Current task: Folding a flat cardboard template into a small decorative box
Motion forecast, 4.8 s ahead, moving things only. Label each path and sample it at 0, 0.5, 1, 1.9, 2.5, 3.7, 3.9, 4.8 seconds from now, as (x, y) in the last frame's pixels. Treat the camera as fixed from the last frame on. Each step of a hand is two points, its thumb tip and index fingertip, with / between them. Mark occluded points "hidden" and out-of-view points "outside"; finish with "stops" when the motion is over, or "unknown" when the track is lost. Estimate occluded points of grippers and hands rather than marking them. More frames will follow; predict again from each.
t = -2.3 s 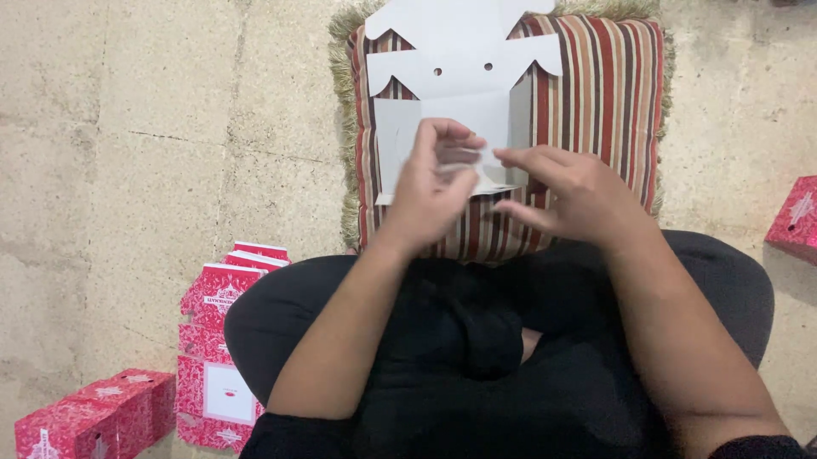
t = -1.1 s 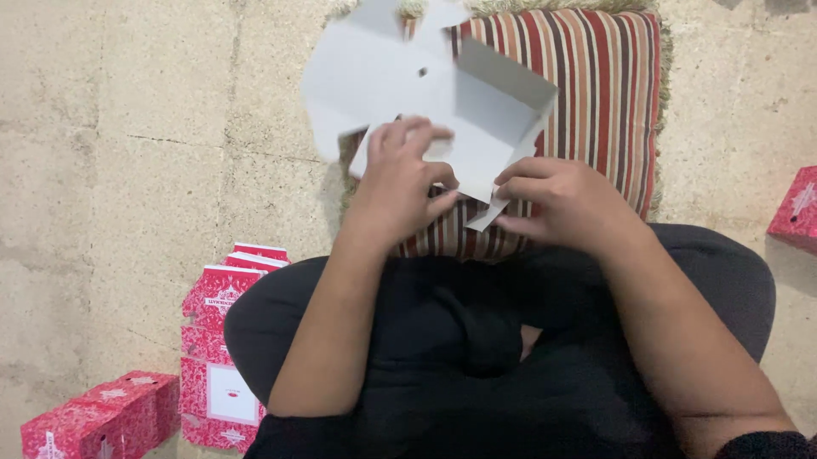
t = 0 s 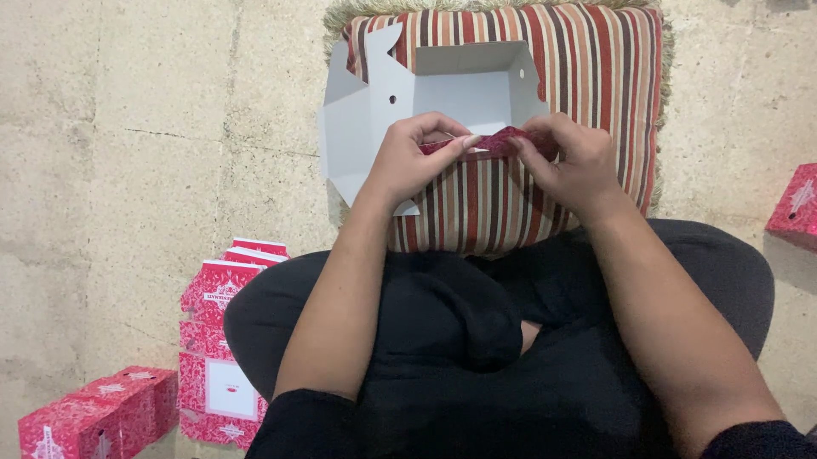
pink patterned cardboard box template with white inside: (428, 105) (428, 106) (430, 108) (435, 107) (439, 105) (447, 96) (446, 98) (461, 88)
left hand: (469, 142)/(471, 135) (475, 156)/(478, 143) (468, 162)/(478, 149) (471, 161)/(482, 148) (461, 179)/(452, 142) (427, 180)/(403, 156) (409, 153)/(380, 157) (384, 86)/(382, 63)
right hand: (517, 135)/(522, 131) (513, 137)/(515, 133) (520, 144)/(524, 140) (520, 154)/(515, 150) (523, 152)/(526, 150) (526, 139)/(525, 134) (524, 143)/(523, 140) (522, 157)/(520, 153)

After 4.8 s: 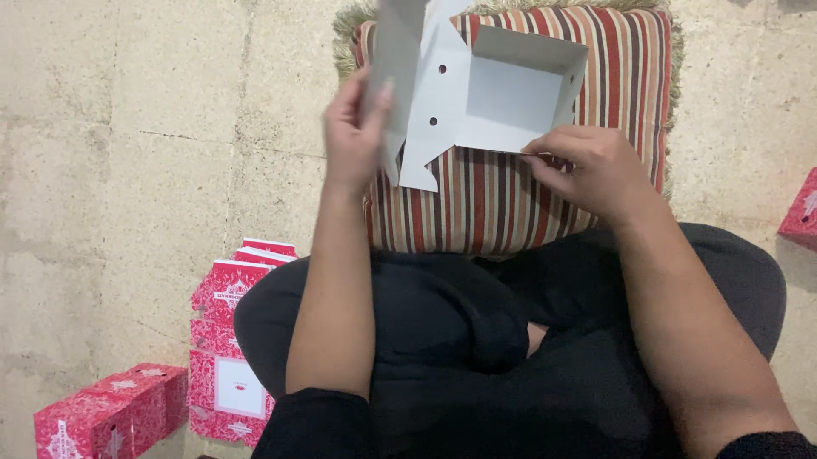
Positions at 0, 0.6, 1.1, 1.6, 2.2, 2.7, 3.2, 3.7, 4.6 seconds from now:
pink patterned cardboard box template with white inside: (470, 92) (495, 86) (476, 93) (462, 94) (461, 93) (464, 84) (468, 64) (471, 61) (494, 63)
left hand: (393, 89)/(391, 67) (471, 135)/(444, 72) (406, 88)/(394, 58) (355, 106)/(312, 101) (429, 166)/(398, 172) (415, 143)/(387, 148) (408, 120)/(390, 113) (421, 118)/(414, 101) (453, 156)/(488, 105)
right hand: (530, 160)/(527, 155) (530, 162)/(527, 156) (529, 161)/(526, 157) (529, 157)/(525, 154) (526, 153)/(523, 148) (523, 155)/(519, 151) (494, 167)/(493, 163) (500, 155)/(499, 151) (545, 131)/(542, 125)

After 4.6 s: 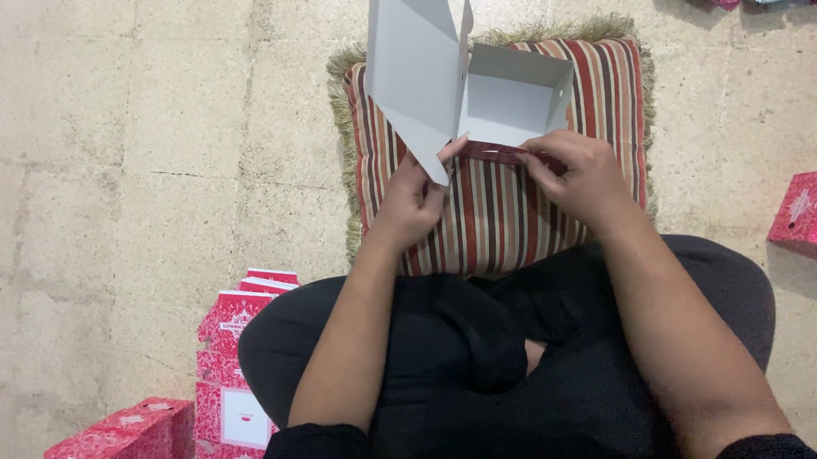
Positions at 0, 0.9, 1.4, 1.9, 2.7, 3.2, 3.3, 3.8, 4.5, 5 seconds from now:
pink patterned cardboard box template with white inside: (470, 97) (454, 112) (451, 110) (455, 107) (465, 114) (498, 113) (499, 113) (472, 114) (499, 111) (502, 124)
left hand: (438, 183)/(466, 135) (478, 166)/(453, 160) (473, 163)/(448, 161) (475, 157)/(472, 140) (482, 166)/(484, 160) (486, 175)/(484, 139) (493, 180)/(486, 142) (506, 194)/(450, 130) (517, 242)/(491, 174) (439, 195)/(435, 187)
right hand: (524, 155)/(521, 150) (511, 173)/(506, 169) (512, 172)/(505, 168) (512, 169)/(507, 165) (505, 166)/(497, 159) (508, 174)/(494, 161) (506, 175)/(494, 165) (506, 176)/(495, 160) (511, 172)/(494, 158) (501, 190)/(512, 192)

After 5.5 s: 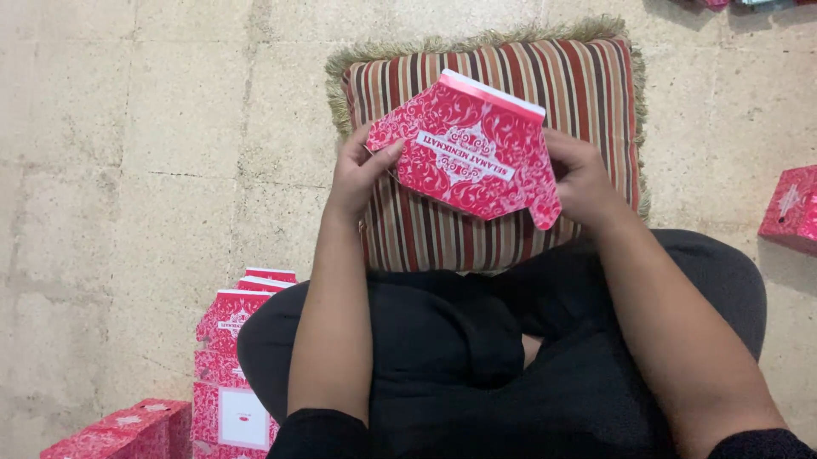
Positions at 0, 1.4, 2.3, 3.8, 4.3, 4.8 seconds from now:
pink patterned cardboard box template with white inside: (467, 150) (484, 143) (441, 115) (456, 114) (463, 119) (464, 123)
left hand: (403, 146)/(402, 120) (428, 161)/(412, 109) (414, 135)/(398, 100) (481, 203)/(493, 132) (473, 162)/(474, 157) (473, 190)/(469, 170)
right hand: (505, 178)/(505, 147) (535, 133)/(554, 117) (474, 245)/(492, 136) (498, 156)/(494, 160) (492, 160)/(489, 154) (491, 161)/(498, 153)

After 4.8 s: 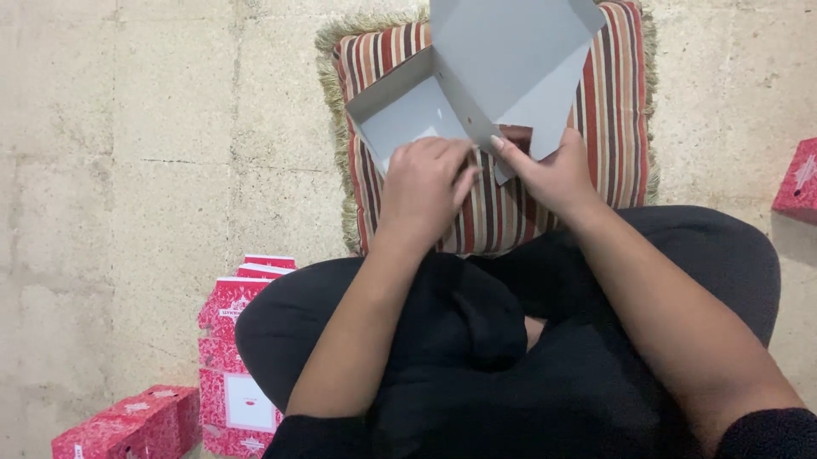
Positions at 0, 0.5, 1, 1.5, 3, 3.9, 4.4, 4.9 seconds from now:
left hand: (470, 168)/(466, 147) (452, 163)/(450, 157) (460, 156)/(466, 150) (458, 165)/(468, 154) (475, 188)/(466, 130) (471, 170)/(467, 152) (400, 125)/(401, 111) (416, 133)/(375, 97)
right hand: (489, 137)/(496, 129) (490, 147)/(492, 134) (491, 143)/(510, 114) (498, 129)/(513, 112) (472, 157)/(493, 130) (481, 145)/(480, 144) (482, 143)/(479, 145) (516, 113)/(537, 63)

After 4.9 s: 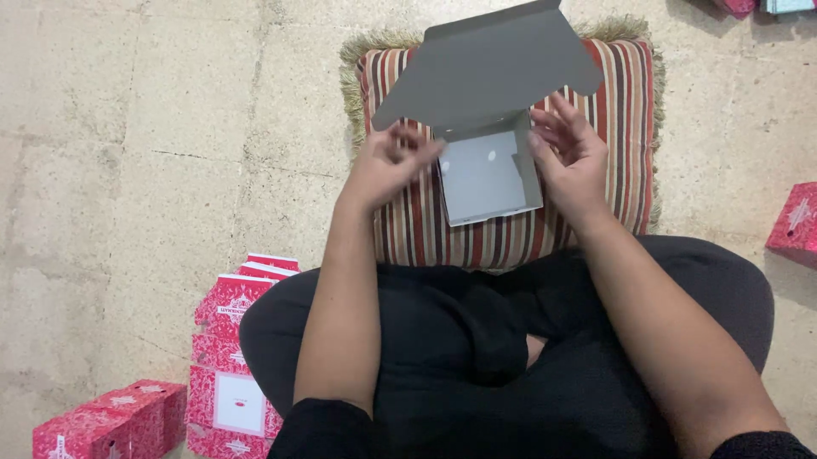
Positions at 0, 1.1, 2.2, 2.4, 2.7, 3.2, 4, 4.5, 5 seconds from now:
pink patterned cardboard box template with white inside: (488, 130) (507, 130) (498, 192) (495, 197) (500, 197) (501, 197) (489, 181) (494, 164) (499, 158)
left hand: (437, 149)/(398, 111) (445, 136)/(445, 84) (455, 135)/(456, 154) (453, 133)/(452, 163) (462, 134)/(456, 151) (467, 137)/(455, 140) (463, 130)/(430, 113) (463, 130)/(461, 157) (459, 135)/(462, 134)
right hand: (533, 137)/(556, 92) (606, 127)/(559, 110) (523, 147)/(539, 158) (521, 145)/(536, 149) (529, 142)/(550, 120) (528, 141)/(536, 124) (516, 153)/(517, 141) (528, 141)/(553, 109) (532, 131)/(537, 129)

